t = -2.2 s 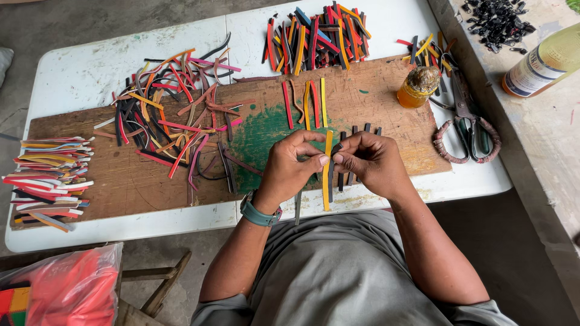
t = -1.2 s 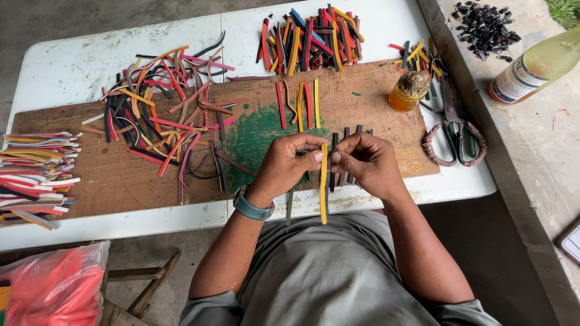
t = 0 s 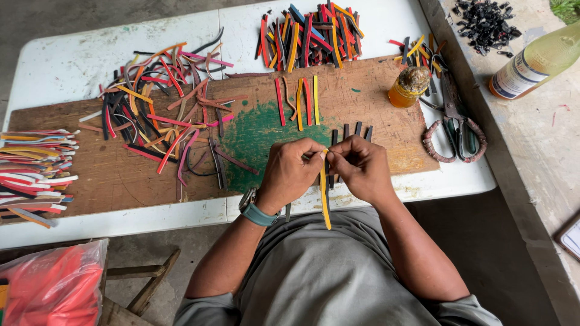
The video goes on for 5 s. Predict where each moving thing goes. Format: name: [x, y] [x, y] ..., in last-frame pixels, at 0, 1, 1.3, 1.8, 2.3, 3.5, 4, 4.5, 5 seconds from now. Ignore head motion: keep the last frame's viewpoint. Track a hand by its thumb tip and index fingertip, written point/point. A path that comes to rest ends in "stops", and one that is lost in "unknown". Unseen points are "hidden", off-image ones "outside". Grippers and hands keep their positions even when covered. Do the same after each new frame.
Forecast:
orange-yellow strip: [324, 190] [319, 173] [324, 166] [324, 166] [327, 169] hidden [281, 37] stops
black strip: [328, 190] [324, 172] [329, 165] [329, 166] [331, 168] hidden hidden hidden hidden
lemon-yellow strip: [316, 100] [316, 100] [316, 100] [316, 100] [316, 100] [316, 100] [316, 100] [316, 100] [335, 92]
left hand: [322, 155]/[319, 152] [318, 157]/[311, 143] [319, 169]/[312, 148] [319, 170]/[312, 156] [322, 174]/[305, 165] [288, 32]/[290, 29] [288, 58]/[276, 38] [316, 82]/[314, 84] [341, 82]/[339, 82]
right hand: [331, 157]/[333, 157] [329, 168]/[334, 143] [332, 165]/[341, 142] [331, 171]/[339, 146] [332, 174]/[341, 154] [404, 137]/[409, 126] [402, 140]/[405, 134] [398, 135]/[397, 130] [390, 136]/[392, 130]

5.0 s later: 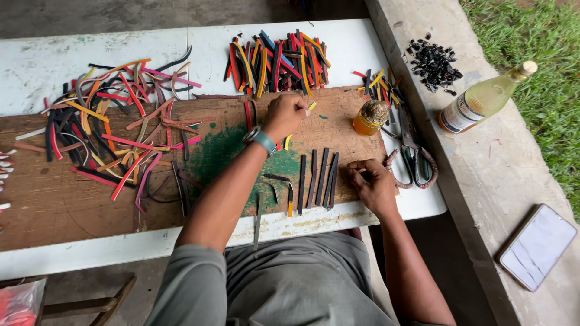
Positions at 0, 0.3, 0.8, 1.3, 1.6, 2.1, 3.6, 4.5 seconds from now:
lemon-yellow strip: [298, 122] [289, 135] [334, 183] [289, 166] [281, 186] [291, 191] [285, 184] [280, 183]
dark brown-black strip: [333, 180] [333, 180] [365, 153] [362, 178] [331, 176] [300, 189] [297, 180] [290, 185]
left hand: [305, 113]/[302, 113] [292, 120]/[291, 119] [333, 167]/[332, 165] [286, 159]/[283, 141] [279, 195]/[281, 169] [287, 209]/[294, 176] [283, 217]/[283, 159] [283, 210]/[276, 162]
right hand: [350, 170]/[352, 165] [333, 178]/[341, 162] [361, 156]/[366, 145] [383, 185]/[379, 176] [330, 188]/[328, 185] [303, 211]/[299, 192] [302, 218]/[300, 189] [295, 216]/[299, 190]

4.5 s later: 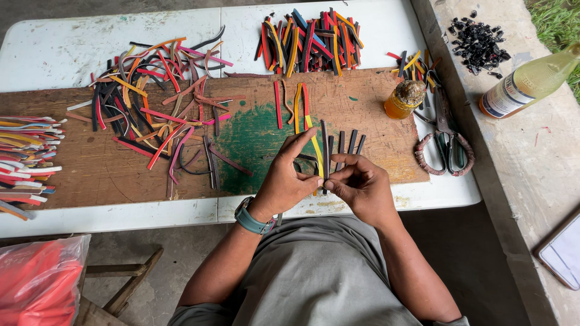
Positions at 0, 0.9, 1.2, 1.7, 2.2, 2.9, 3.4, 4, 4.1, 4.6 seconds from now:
lemon-yellow strip: [316, 150] [315, 143] [315, 144] [325, 148] [319, 154] [323, 157] [329, 165] [328, 163] [328, 163] [331, 170]
dark brown-black strip: [325, 154] [325, 147] [324, 144] [332, 152] [326, 158] [328, 160] [334, 167] [333, 165] [334, 165] [336, 171]
left hand: [319, 176]/[315, 127] [312, 165]/[305, 141] [310, 165]/[304, 142] [319, 171]/[311, 147] [317, 158]/[319, 149] [324, 158]/[322, 144] [327, 158]/[325, 150] [326, 155]/[327, 145] [326, 154]/[325, 144] [331, 159]/[328, 142]
right hand: [329, 184]/[334, 159] [326, 169]/[329, 155] [325, 170]/[327, 155] [325, 171]/[328, 157] [331, 164]/[333, 159] [330, 163]/[334, 162] [336, 163]/[336, 159] [339, 159]/[338, 156] stops

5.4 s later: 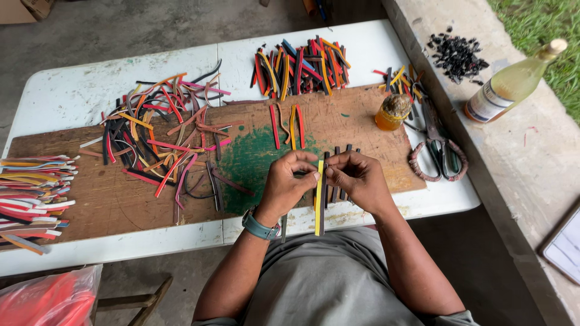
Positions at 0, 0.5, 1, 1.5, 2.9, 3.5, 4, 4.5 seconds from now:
lemon-yellow strip: [318, 197] [320, 197] [321, 198] [320, 198] [324, 199] [331, 192] [331, 177] [282, 80]
dark brown-black strip: [323, 198] [324, 198] [325, 199] [325, 199] [328, 200] [336, 193] [336, 178] hidden
left hand: [317, 173]/[315, 158] [318, 171]/[319, 161] [318, 172]/[316, 161] [318, 175]/[315, 162] [320, 178]/[312, 166] [326, 181]/[315, 167] [329, 180]/[319, 167] [279, 80]/[277, 76]
right hand: [332, 170]/[330, 164] [331, 172]/[329, 168] [330, 172]/[329, 168] [330, 173]/[326, 171] [329, 176]/[339, 171] [340, 182]/[340, 167] [335, 170]/[345, 165] [375, 151]/[375, 146]

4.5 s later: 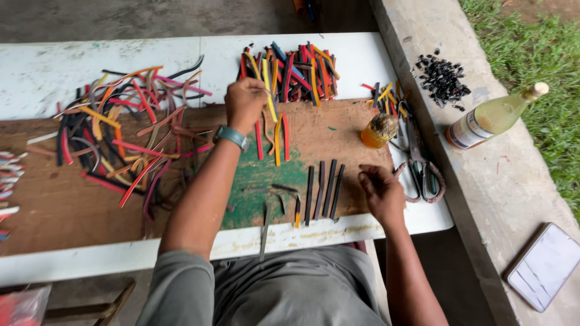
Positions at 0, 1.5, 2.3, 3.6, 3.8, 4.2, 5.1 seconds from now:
lemon-yellow strip: [268, 91] [259, 84] stops
red strip: [259, 139] [259, 139] [259, 139] [238, 171] [242, 171] [227, 153] [274, 205]
black strip: [337, 191] [327, 223] [352, 188] [357, 193] [354, 190] [355, 191] [281, 227]
left hand: [266, 92]/[264, 87] [228, 189]/[226, 181] [244, 163]/[242, 160] [228, 172]/[225, 169] [219, 177]/[227, 173] [213, 172]/[215, 162] [280, 202]/[276, 195]
right hand: [360, 175]/[360, 169] [346, 202]/[344, 196] [355, 191]/[354, 188] [358, 193]/[357, 185] [355, 193]/[354, 185] [355, 193]/[354, 184] [300, 219]/[296, 210]

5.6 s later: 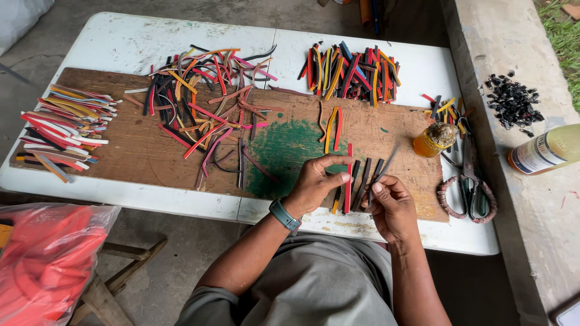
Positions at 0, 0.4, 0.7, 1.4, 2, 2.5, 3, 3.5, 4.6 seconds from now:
red strip: [349, 178] [347, 171] [353, 171] [356, 169] [355, 167] [355, 169] [354, 171] [353, 173] [348, 178]
black strip: [382, 172] [365, 166] [361, 166] [362, 169] [362, 169] [357, 170] [359, 171] [357, 171] [352, 177]
left hand: [348, 178]/[352, 164] [346, 181]/[351, 157] [346, 186]/[361, 154] [347, 192]/[362, 152] [347, 191]/[360, 149] [349, 194]/[361, 151] [350, 184]/[363, 156] [350, 184]/[358, 156] [346, 182]/[350, 166]
right hand: [379, 186]/[376, 182] [364, 191]/[364, 175] [361, 194]/[361, 173] [359, 199]/[364, 172] [359, 198]/[363, 173] [357, 199]/[362, 173] [354, 198]/[360, 172] [357, 189]/[359, 178] [356, 184]/[358, 180]

